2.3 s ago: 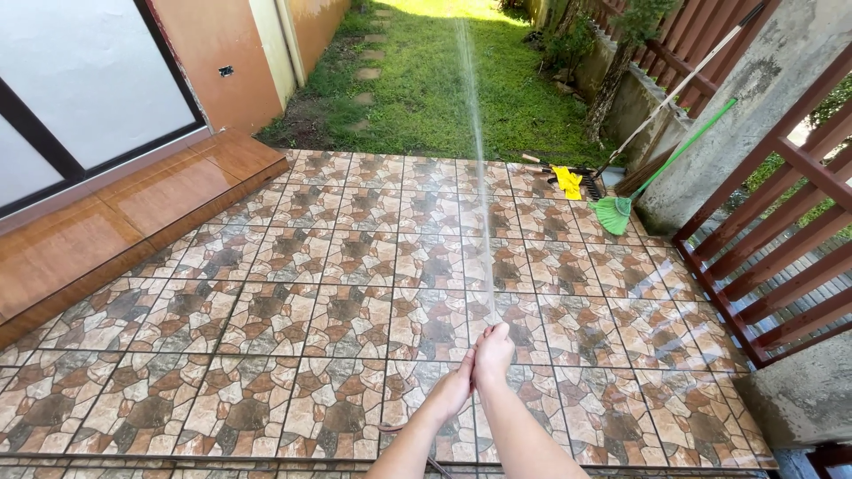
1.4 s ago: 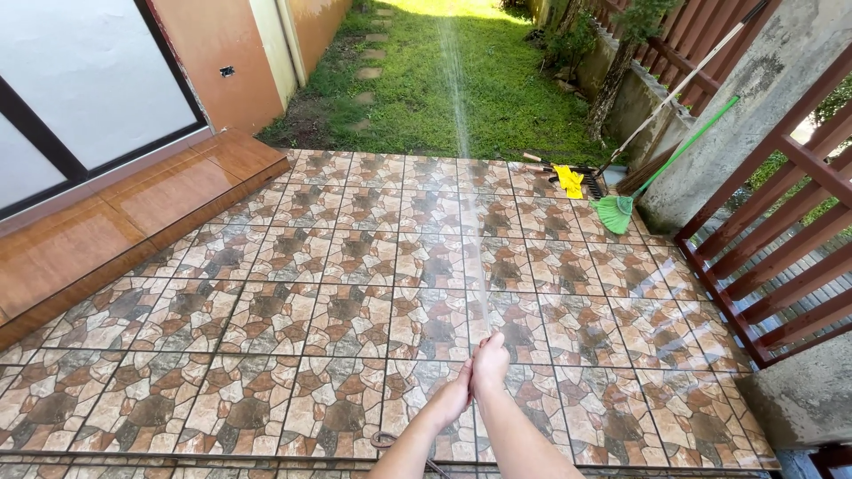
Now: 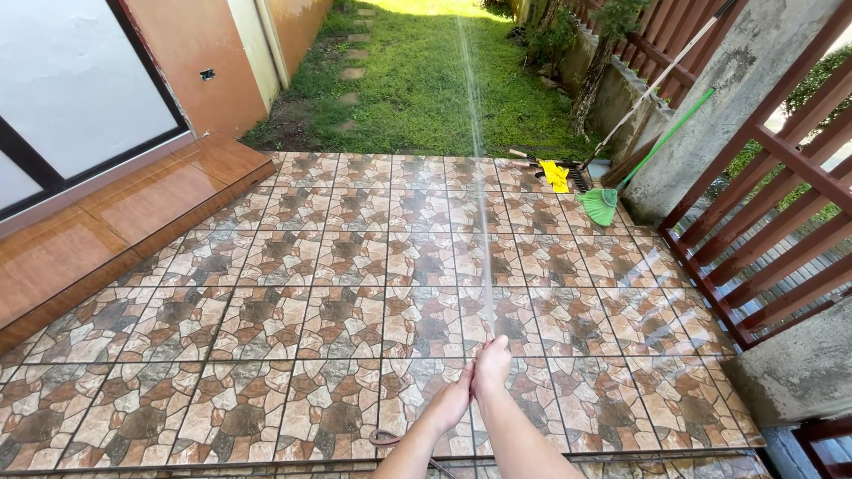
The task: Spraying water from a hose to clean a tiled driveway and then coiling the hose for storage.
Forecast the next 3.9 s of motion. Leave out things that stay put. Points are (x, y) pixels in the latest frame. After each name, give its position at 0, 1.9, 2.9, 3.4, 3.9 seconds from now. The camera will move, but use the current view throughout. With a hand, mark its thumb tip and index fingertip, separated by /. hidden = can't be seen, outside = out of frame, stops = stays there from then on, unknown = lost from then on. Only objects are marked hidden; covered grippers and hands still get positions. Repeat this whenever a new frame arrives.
brown garden hose: (473, 379) (486, 355) (488, 361) stops
left hand: (471, 360)/(479, 400) (485, 358)/(486, 349) (487, 363)/(489, 364) (485, 360)/(486, 400) (490, 370)/(488, 367)
right hand: (498, 342)/(484, 347) (514, 331)/(497, 338) (514, 335)/(501, 341) stops

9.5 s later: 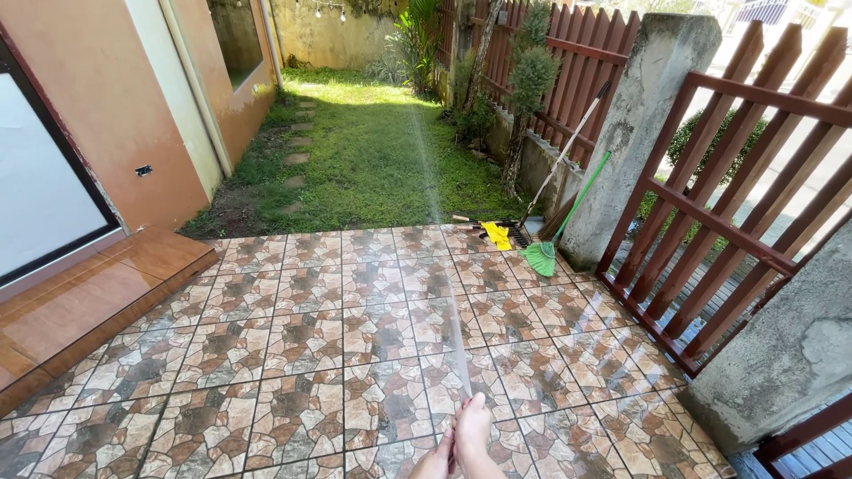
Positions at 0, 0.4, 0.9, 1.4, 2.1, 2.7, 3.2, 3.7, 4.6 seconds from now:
brown garden hose: (454, 434) (458, 446) (455, 437) (455, 432) (458, 439) (460, 443) (459, 436) (462, 452) (466, 444)
left hand: (450, 425)/(455, 471) (455, 438)/outside (453, 426)/(454, 472) (453, 420)/(454, 466) (456, 429)/(456, 476) (455, 434)/outside (455, 426)/(460, 470) (459, 439)/outside (464, 435)/outside
right hand: (477, 398)/(468, 407) (483, 411)/(465, 419) (481, 399)/(469, 408) (481, 396)/(469, 403) (482, 403)/(470, 412) (484, 407)/(468, 415) (484, 399)/(474, 407) (489, 414)/(471, 421) (493, 408)/(477, 415)

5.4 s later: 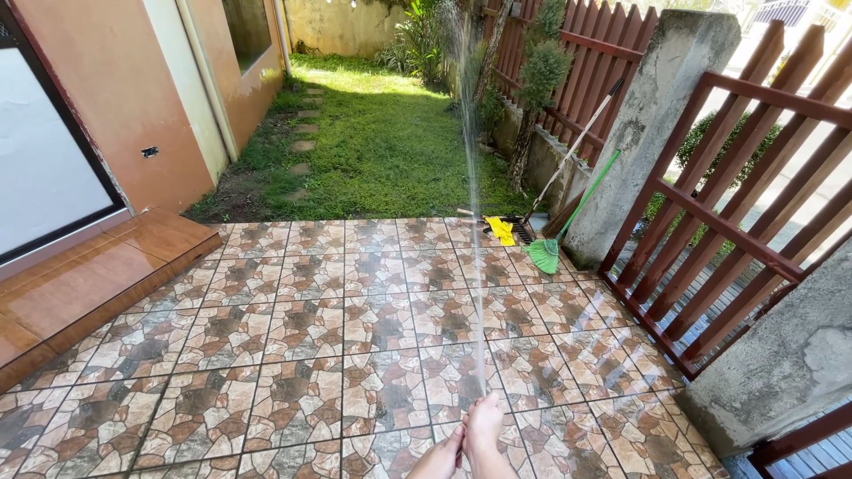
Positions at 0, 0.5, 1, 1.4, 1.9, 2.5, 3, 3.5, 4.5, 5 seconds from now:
brown garden hose: (463, 431) (467, 443) (467, 445) (463, 429) (455, 409) (423, 410) (410, 414) (405, 412) (396, 408) (395, 407)
right hand: (492, 396)/(479, 402) (502, 409)/(475, 416) (503, 412)/(471, 423) (490, 397)/(477, 402) (457, 384)/(442, 388) (450, 384)/(427, 393) stops

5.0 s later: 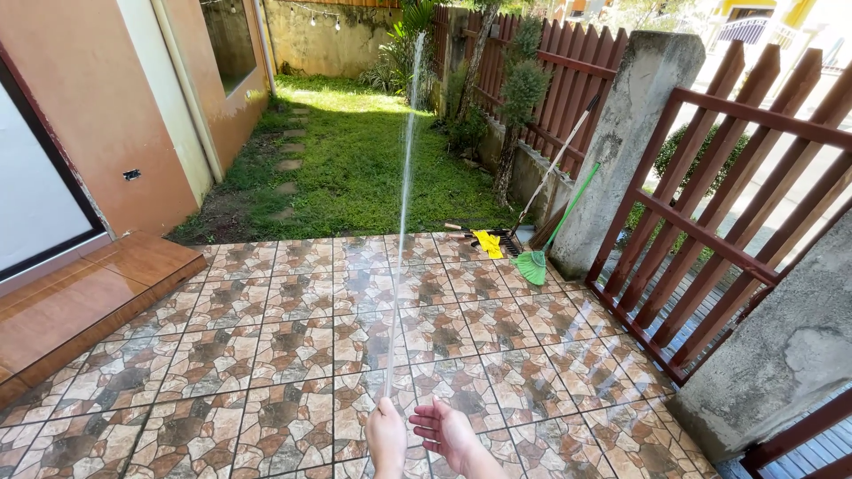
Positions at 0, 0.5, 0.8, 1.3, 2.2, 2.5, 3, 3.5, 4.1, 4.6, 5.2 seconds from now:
left hand: (381, 401)/(401, 424) (380, 401)/(400, 424) (384, 403)/(403, 423) (390, 405)/(408, 428) (386, 404)/(404, 424) (378, 397)/(400, 421) (373, 394)/(393, 417) (374, 390)/(392, 415) (373, 391)/(390, 415) (370, 390)/(389, 414) (365, 393)/(387, 414)
right hand: (437, 399)/(414, 411) (438, 398)/(416, 409) (436, 388)/(414, 394) (428, 390)/(410, 395) (426, 392)/(421, 397) (424, 392)/(418, 398) (425, 392)/(413, 394) (424, 391)/(412, 395) (425, 394)/(411, 398) stops

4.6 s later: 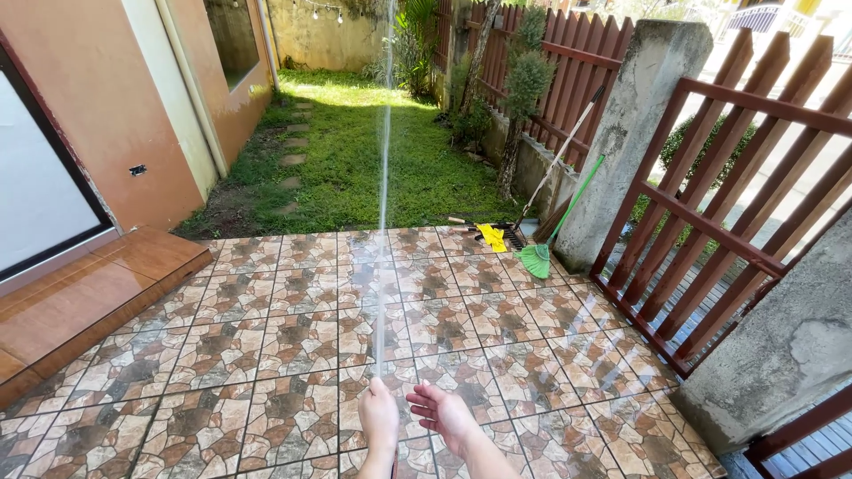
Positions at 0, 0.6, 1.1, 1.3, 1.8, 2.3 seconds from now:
brown garden hose: (381, 410) (376, 410) (386, 421) (391, 430) (393, 434) (418, 428)
left hand: (373, 382)/(392, 405) (369, 384)/(390, 405) (381, 395)/(398, 417) (388, 406)/(401, 423) (388, 409)/(404, 431) (388, 386)/(425, 390)

